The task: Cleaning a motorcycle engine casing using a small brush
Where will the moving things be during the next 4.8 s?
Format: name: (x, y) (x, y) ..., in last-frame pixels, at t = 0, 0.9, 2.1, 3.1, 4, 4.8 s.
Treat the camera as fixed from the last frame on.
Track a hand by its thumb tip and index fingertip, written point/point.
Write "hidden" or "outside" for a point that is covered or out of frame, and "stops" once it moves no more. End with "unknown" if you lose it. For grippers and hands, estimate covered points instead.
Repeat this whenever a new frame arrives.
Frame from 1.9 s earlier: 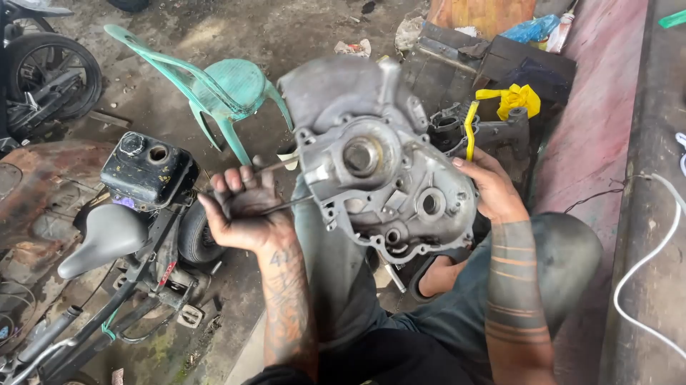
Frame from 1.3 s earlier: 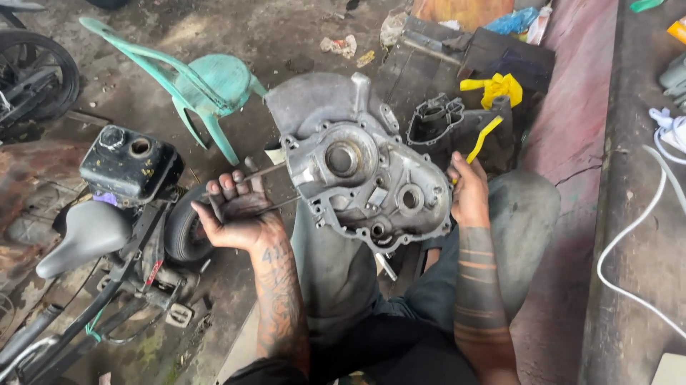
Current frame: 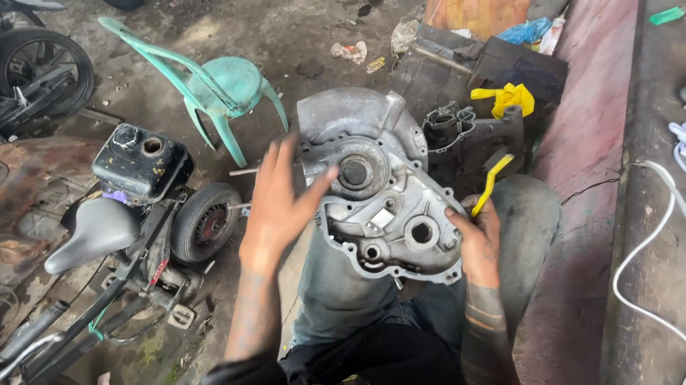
silver metal engine casing: (375, 190) (390, 207) (397, 206) stops
small yellow brush: (489, 187) (507, 165) (503, 147) (497, 159) (498, 161) (508, 156)
left hand: (335, 173)/(297, 137) (402, 133)/(381, 96) (403, 122)/(388, 96) stops
right hand: (453, 215)/(461, 207) (510, 173)/(497, 164) (463, 152)/(481, 149) (470, 154)/(478, 153) (463, 165)/(470, 165) (465, 158)/(479, 155)

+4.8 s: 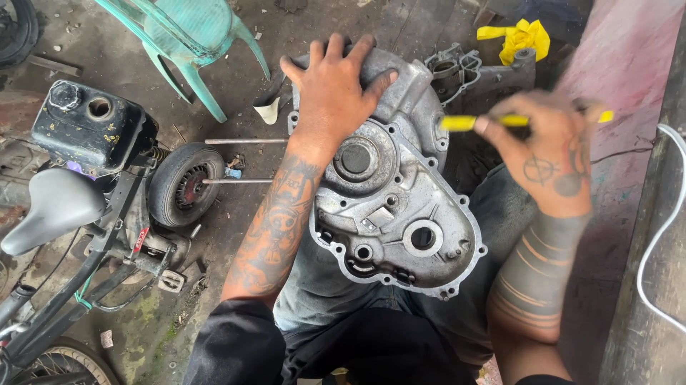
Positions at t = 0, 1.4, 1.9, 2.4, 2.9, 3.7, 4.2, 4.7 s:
small yellow brush: (525, 121) (518, 123) (510, 133) (510, 143) (511, 137) (504, 141) (512, 137) (511, 132)
right hand: (471, 123)/(488, 119) (467, 123)/(483, 124) (459, 137)/(470, 137) (470, 144)/(475, 141) (465, 139)/(474, 135) (468, 144)/(471, 134) (472, 136)/(476, 130) (476, 128)/(481, 122)

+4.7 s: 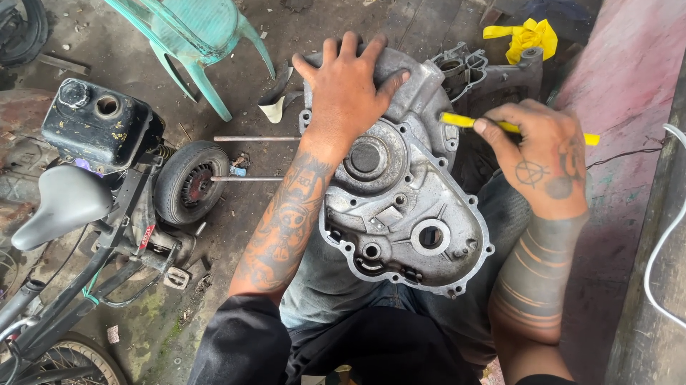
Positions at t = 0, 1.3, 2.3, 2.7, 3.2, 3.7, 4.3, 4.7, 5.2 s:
small yellow brush: (518, 129) (517, 124) (507, 136) (521, 121) (504, 138) (518, 125) (510, 123) (497, 115) (488, 108)
right hand: (482, 126)/(487, 119) (479, 122)/(484, 118) (471, 137)/(473, 130) (478, 114)/(485, 112) (472, 135)/(474, 128) (477, 119)/(481, 120) (468, 125)/(474, 121) (459, 120)/(464, 114) (456, 113)/(461, 108)

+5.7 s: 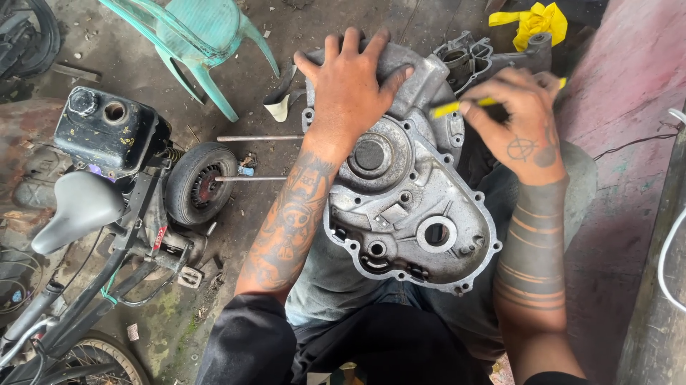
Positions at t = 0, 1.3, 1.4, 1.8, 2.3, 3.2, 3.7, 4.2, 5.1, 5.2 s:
small yellow brush: (497, 98) (526, 110) (520, 120) (523, 119) (527, 113) (523, 131) (529, 123) (540, 122) (532, 122) (541, 116)
right hand: (458, 110)/(464, 102) (478, 117)/(491, 118) (477, 132)/(485, 130) (478, 130)/(485, 127) (481, 121)/(490, 120) (481, 135)/(484, 129) (479, 131)/(489, 128) (487, 132)/(495, 128) (481, 134)/(493, 129) (487, 125)/(500, 121)

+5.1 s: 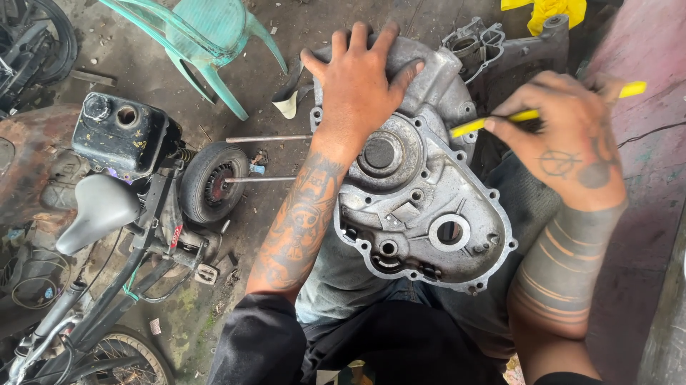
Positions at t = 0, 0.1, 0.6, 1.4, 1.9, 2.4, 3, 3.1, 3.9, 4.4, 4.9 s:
silver metal engine casing: (409, 173) (410, 172) (409, 173) (409, 173) (409, 173) (409, 174) (412, 173) (411, 174) (412, 173) (415, 171) (397, 166)
small yellow brush: (544, 111) (555, 104) (553, 118) (594, 105) (530, 139) (541, 143) (517, 114) (507, 124) (508, 181) (495, 158) (492, 151)
left hand: (418, 64)/(391, 25) (418, 63)/(391, 25) (418, 65)/(390, 25) (419, 64)/(390, 23) (418, 65)/(391, 24) (418, 64)/(390, 23) (420, 63)/(390, 23) (419, 63)/(390, 24) (421, 63)/(393, 23) (423, 64)/(393, 26) (430, 110)/(412, 59)
right hand: (490, 126)/(503, 120) (497, 116)/(511, 111) (496, 132)/(510, 126) (530, 106)/(553, 99) (479, 161)/(491, 156) (487, 162)/(502, 157) (465, 111)/(474, 107) (461, 126)/(463, 108) (461, 167)/(456, 159) (451, 157)/(440, 142) (450, 156)/(442, 140)

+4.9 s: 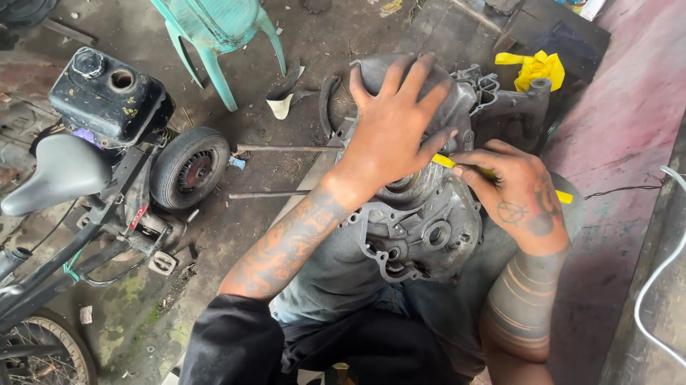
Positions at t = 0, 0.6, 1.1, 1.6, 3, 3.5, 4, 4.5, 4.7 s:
silver metal engine casing: (409, 176) (426, 181) (427, 175) (425, 181) (426, 179) (432, 180) stops
small yellow brush: (501, 178) (523, 163) (461, 204) (524, 183) (511, 188) (526, 229) (519, 183) (508, 204) (528, 186)
left hand: (449, 131)/(445, 83) (394, 150)/(382, 92) (363, 186)/(347, 136) (360, 188)/(350, 143) (437, 211)/(431, 174) (432, 224)/(429, 194) (408, 287)/(402, 226) (410, 279)/(406, 224) (409, 278)/(404, 224)
right hand: (463, 176)/(457, 160) (510, 174)/(498, 145) (450, 219)/(413, 193) (480, 194)/(466, 183) (456, 205)/(448, 199) (500, 234)/(495, 220) (508, 174)/(502, 179) (493, 198)/(494, 191) (499, 190)/(505, 177)

